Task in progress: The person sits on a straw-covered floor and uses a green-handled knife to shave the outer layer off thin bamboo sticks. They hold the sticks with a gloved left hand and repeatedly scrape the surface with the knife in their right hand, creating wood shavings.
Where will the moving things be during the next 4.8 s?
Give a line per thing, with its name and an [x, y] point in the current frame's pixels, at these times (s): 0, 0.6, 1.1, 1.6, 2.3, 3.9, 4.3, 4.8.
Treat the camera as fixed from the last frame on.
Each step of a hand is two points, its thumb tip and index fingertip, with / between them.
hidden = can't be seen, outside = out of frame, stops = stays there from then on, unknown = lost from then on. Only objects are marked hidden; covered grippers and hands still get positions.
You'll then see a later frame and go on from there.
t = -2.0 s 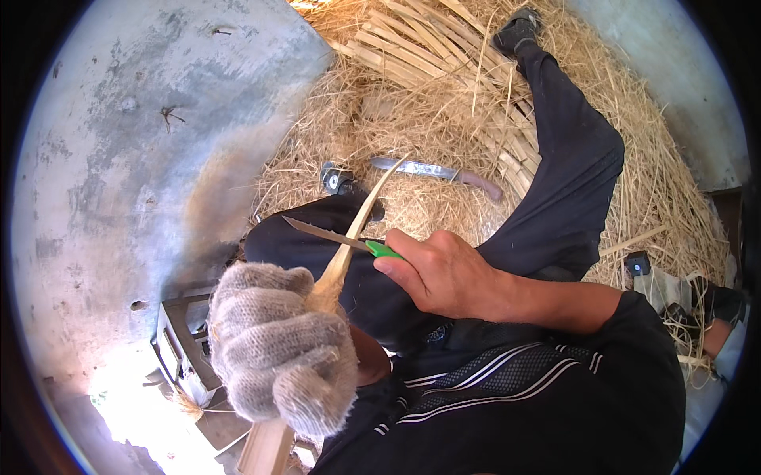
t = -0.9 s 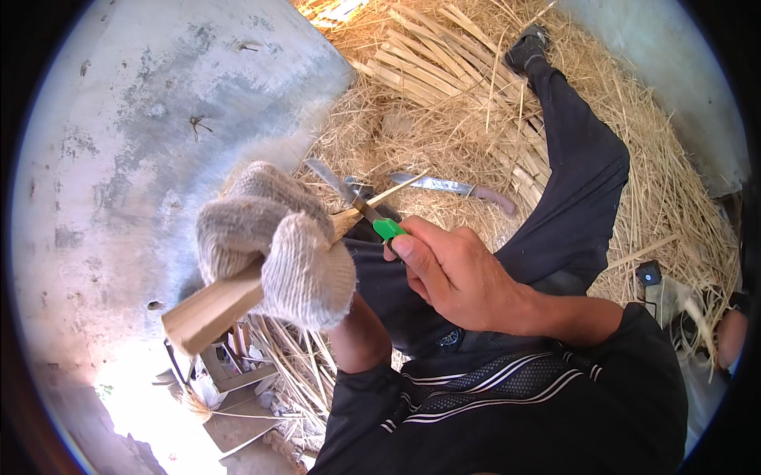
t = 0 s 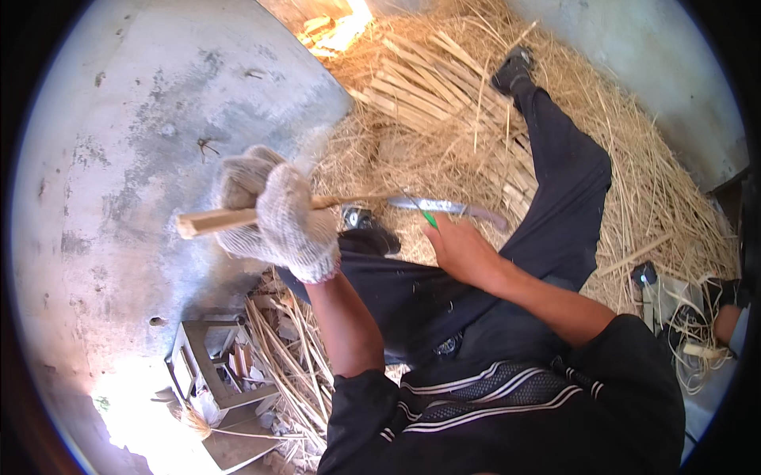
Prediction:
long thin bamboo strip: [321, 202] [310, 203] [325, 180] [309, 159] [311, 169] [292, 180] [287, 162] [282, 127]
green-handled utility knife: [428, 217] [361, 224] [407, 207] [413, 198] [396, 206] [441, 189] [489, 201] [486, 209]
left hand: [288, 179]/[260, 181] [263, 166]/[259, 177] [266, 137]/[269, 148] [245, 116]/[254, 132] [240, 127]/[250, 140] [251, 154]/[257, 166] [315, 140]/[308, 151] [286, 92]/[261, 90]
right hand: [435, 240]/[436, 236] [376, 239]/[388, 231] [408, 221]/[411, 219] [411, 213]/[418, 208] [397, 226]/[398, 224] [443, 200]/[449, 197] [486, 209]/[486, 201] [485, 216]/[483, 206]

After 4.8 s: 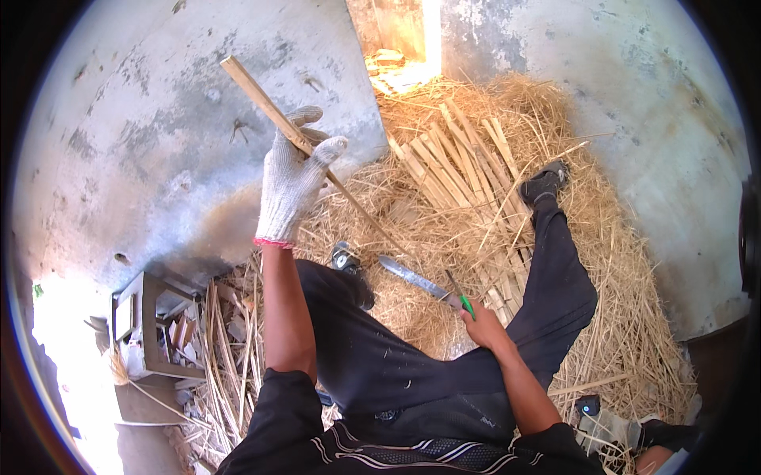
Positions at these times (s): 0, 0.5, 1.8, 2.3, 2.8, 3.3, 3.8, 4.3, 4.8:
long thin bamboo strip: [321, 166] [266, 123] [308, 196] [324, 189] [498, 174] [531, 186] [476, 180] [447, 198] [377, 147]
green-handled utility knife: [466, 305] [468, 306] [470, 326] [409, 236] [559, 138] [614, 140] [552, 141] [478, 179] [508, 168]
left hand: [339, 136]/[317, 119] [232, 67]/[250, 57] [187, 110]/[224, 88] [195, 121]/[243, 86] [408, 158]/[421, 158] [461, 255]/[469, 242] [469, 223]/[470, 236] [448, 218]/[455, 232] [389, 126]/[405, 152]
right hand: [463, 311]/[465, 301] [461, 314]/[466, 302] [460, 340]/[462, 331] [386, 255]/[397, 239] [521, 128]/[515, 146] [579, 118]/[568, 121] [537, 133]/[516, 140] [483, 189]/[471, 195] [488, 187]/[497, 178]

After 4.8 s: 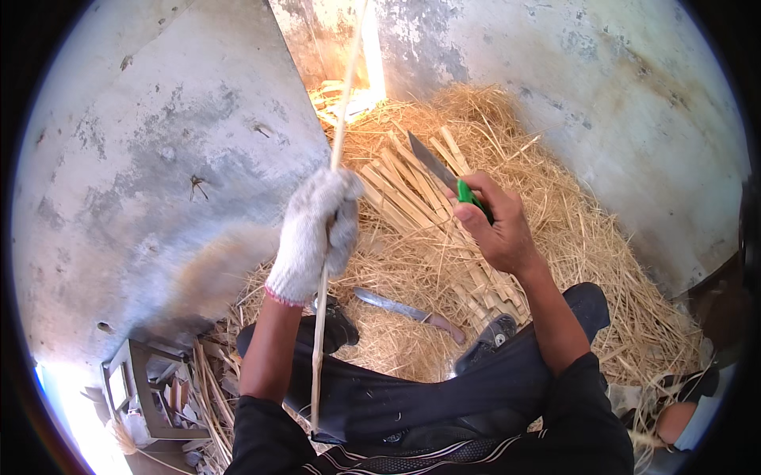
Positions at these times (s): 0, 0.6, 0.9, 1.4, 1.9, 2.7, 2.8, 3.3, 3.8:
long thin bamboo strip: [332, 196] [409, 242] [433, 256] [388, 250] [386, 251] [382, 247] [377, 247] [423, 268] [401, 250]
green-handled utility knife: [464, 192] [435, 248] [499, 164] [414, 241] [426, 222] [417, 246] [411, 256] [488, 181] [433, 230]
left hand: [340, 173]/[360, 196] [397, 261]/[405, 293] [416, 282]/[418, 309] [373, 268]/[396, 287] [373, 274]/[386, 302] [367, 267]/[393, 289] [362, 267]/[386, 290] [410, 327]/[403, 326] [385, 281]/[392, 309]
right hand: [447, 216]/[454, 203] [427, 255]/[448, 244] [498, 172]/[495, 189] [410, 255]/[420, 244] [422, 232]/[429, 223] [416, 259]/[425, 250] [406, 271]/[417, 258] [480, 186]/[478, 184] [433, 243]/[429, 237]

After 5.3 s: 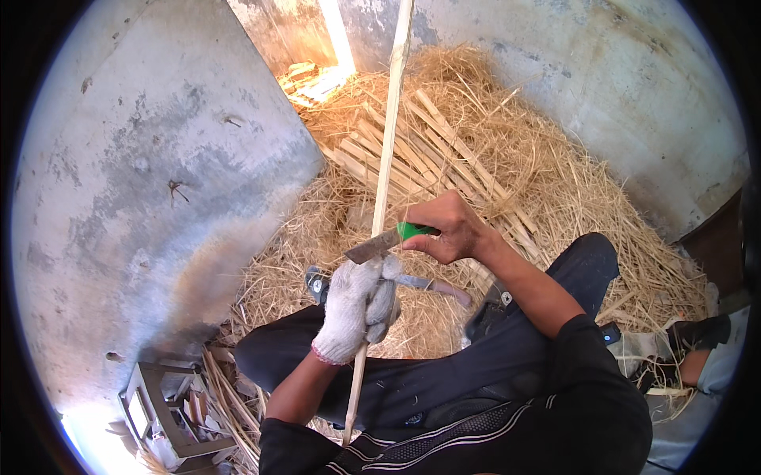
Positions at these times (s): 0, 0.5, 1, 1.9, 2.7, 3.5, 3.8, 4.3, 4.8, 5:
long thin bamboo strip: [379, 217] [416, 236] [373, 226] [380, 224] [408, 225] [422, 229] [387, 225] [373, 222] [410, 225] [407, 225]
green-handled utility knife: [409, 230] [470, 138] [404, 228] [407, 223] [456, 158] [469, 145] [420, 189] [397, 227] [445, 160] [450, 153]
left hand: [374, 253]/[393, 272] [399, 271]/[413, 297] [358, 247]/[373, 270] [363, 256]/[373, 286] [391, 263]/[410, 287] [394, 272]/[407, 306] [365, 250]/[371, 296] [356, 247]/[359, 296] [402, 258]/[402, 301] [393, 259]/[391, 303]
right hand: [401, 249]/[412, 233] [457, 145]/[457, 148] [405, 242]/[401, 228] [410, 232]/[413, 219] [461, 145]/[446, 180] [453, 157]/[454, 153] [427, 203]/[424, 214] [397, 246]/[403, 229] [452, 152]/[440, 168] [449, 159]/[441, 178]

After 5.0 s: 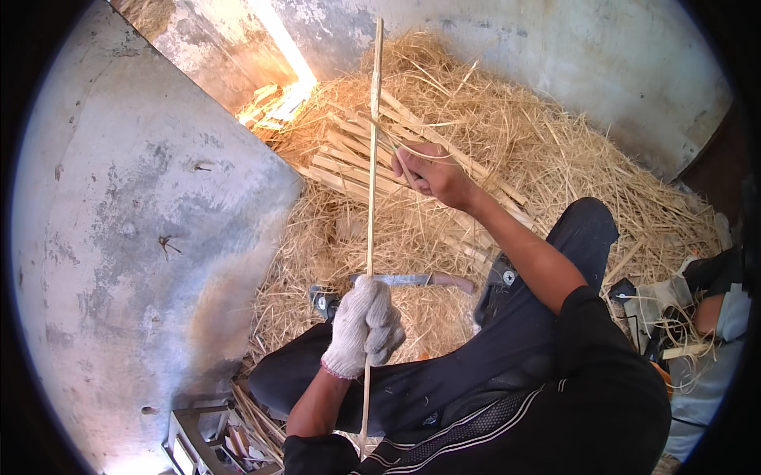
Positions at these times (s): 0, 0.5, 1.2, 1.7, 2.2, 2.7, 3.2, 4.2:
long thin bamboo strip: [370, 237] [375, 234] [317, 234] [326, 236] [351, 234] [349, 244] [393, 243] [360, 247]
green-handled utility knife: [401, 152] [397, 157] [382, 274] [365, 241] [378, 249] [380, 247] [560, 81] [395, 169]
left hand: [363, 274]/[371, 318] [387, 278]/[393, 315] [309, 263]/[353, 278] [326, 273]/[352, 278] [359, 283]/[371, 287] [341, 287]/[363, 304] [379, 306]/[396, 328] [349, 283]/[366, 315]
right hand: [400, 159]/[400, 178] [410, 141]/[408, 172] [380, 295]/[390, 271] [363, 262]/[363, 237] [375, 278]/[380, 248] [369, 273]/[386, 240] [569, 69]/[543, 89] [380, 182]/[404, 176]

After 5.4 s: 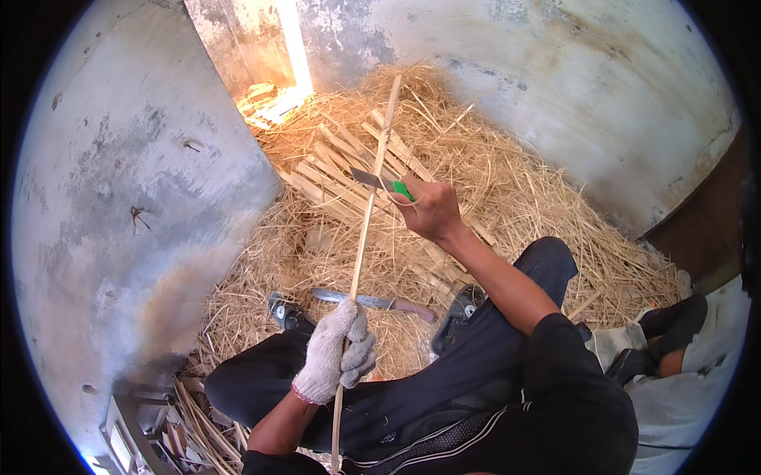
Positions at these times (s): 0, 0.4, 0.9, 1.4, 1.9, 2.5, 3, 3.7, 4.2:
long thin bamboo strip: [358, 264] [351, 266] [345, 274] [333, 260] [337, 253] [365, 268] [326, 258] [334, 257] [336, 258]
green-handled utility knife: [401, 190] [394, 183] [361, 184] [366, 233] [364, 264] [408, 177] [369, 223] [359, 270] [355, 262]
left hand: [345, 301]/[353, 334] [336, 298]/[345, 333] [340, 286]/[353, 317] [335, 282]/[354, 299] [331, 282]/[351, 307] [353, 287]/[361, 324] [306, 272]/[353, 284] [338, 288]/[352, 282] [339, 285]/[353, 287]
right hand: [385, 196]/[406, 196] [387, 194]/[403, 187] [355, 194]/[372, 193] [360, 248]/[372, 242] [357, 281]/[374, 263] [393, 181]/[409, 187] [363, 233]/[372, 235] [353, 291]/[358, 264] [345, 266]/[363, 254]

